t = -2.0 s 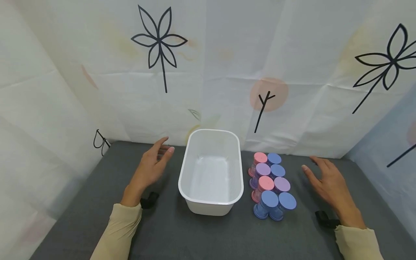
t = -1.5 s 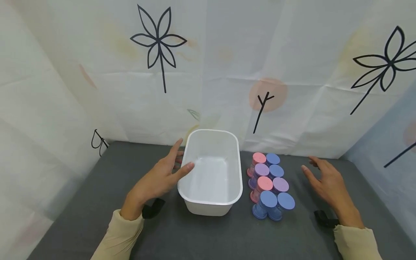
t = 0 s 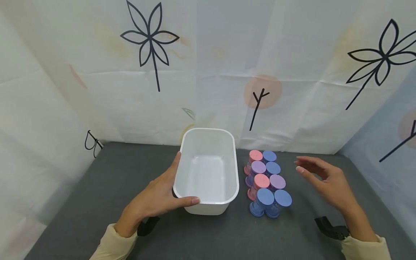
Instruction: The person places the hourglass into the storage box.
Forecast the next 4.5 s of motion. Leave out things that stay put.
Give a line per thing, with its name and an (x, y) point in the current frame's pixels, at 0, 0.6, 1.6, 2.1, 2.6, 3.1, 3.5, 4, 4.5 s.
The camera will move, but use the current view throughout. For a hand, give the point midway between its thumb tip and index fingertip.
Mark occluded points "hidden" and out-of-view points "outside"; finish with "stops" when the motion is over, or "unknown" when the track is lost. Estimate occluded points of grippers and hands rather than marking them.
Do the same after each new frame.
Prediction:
blue hourglass: (278, 204) (278, 204) (278, 203) (280, 205) (298, 198) (288, 182) (267, 160) (231, 139) (211, 133)
right hand: (299, 166) (291, 195) (281, 200) (282, 201) (302, 197) (298, 179) (275, 153) (234, 130) (212, 122)

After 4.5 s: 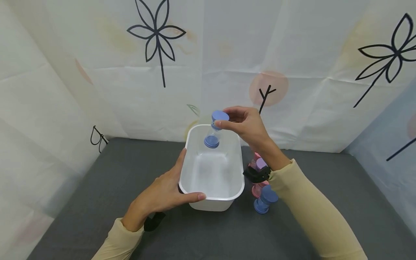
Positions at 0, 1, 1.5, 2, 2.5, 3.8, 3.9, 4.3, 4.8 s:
blue hourglass: (216, 130) (201, 141) (204, 144) (206, 147) stops
right hand: (218, 119) (200, 133) (202, 137) (203, 140) (204, 143) (203, 142) (203, 142) (202, 138) (207, 131)

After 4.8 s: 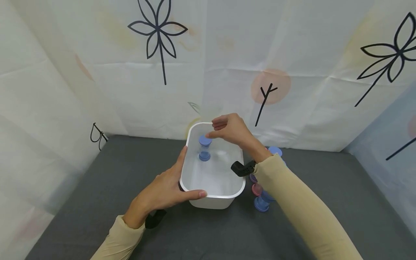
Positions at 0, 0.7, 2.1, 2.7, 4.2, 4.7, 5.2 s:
blue hourglass: (265, 200) (265, 200) (265, 200) (265, 200) (266, 198) (269, 199) (275, 192)
right hand: (208, 129) (229, 139) (284, 176) (278, 189) (269, 197) (271, 197) (280, 192)

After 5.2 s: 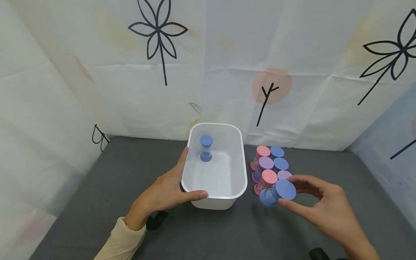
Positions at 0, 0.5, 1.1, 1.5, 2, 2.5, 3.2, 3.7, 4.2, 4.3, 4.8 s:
blue hourglass: (277, 194) (285, 183) (271, 162) (254, 140) (234, 122) (224, 125) (220, 133) (220, 140) (219, 144) (219, 145) (218, 148)
right hand: (283, 192) (295, 178) (279, 152) (259, 129) (237, 110) (224, 113) (219, 122) (218, 131) (219, 138) (218, 139) (218, 144)

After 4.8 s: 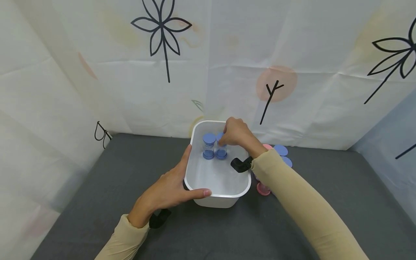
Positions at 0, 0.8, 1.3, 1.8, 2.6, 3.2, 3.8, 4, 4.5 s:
purple hourglass: (280, 191) (280, 191) (280, 191) (280, 191) (280, 191) (280, 191) (280, 191) (288, 184) (289, 185)
right hand: (222, 142) (221, 142) (224, 140) (228, 131) (278, 151) (293, 169) (286, 178) stops

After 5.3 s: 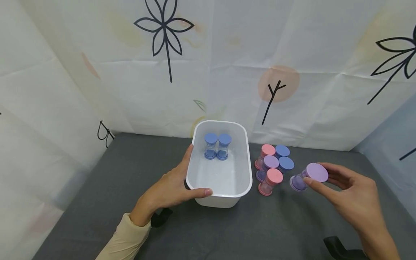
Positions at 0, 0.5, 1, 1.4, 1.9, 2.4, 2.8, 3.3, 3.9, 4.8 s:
purple hourglass: (307, 177) hidden (267, 147) (239, 138) (216, 136) (207, 143) (205, 148) (207, 154) (209, 157) (209, 158)
right hand: (313, 171) (299, 158) (266, 140) (238, 129) (212, 130) (202, 136) (201, 143) (204, 149) (206, 153) (208, 152)

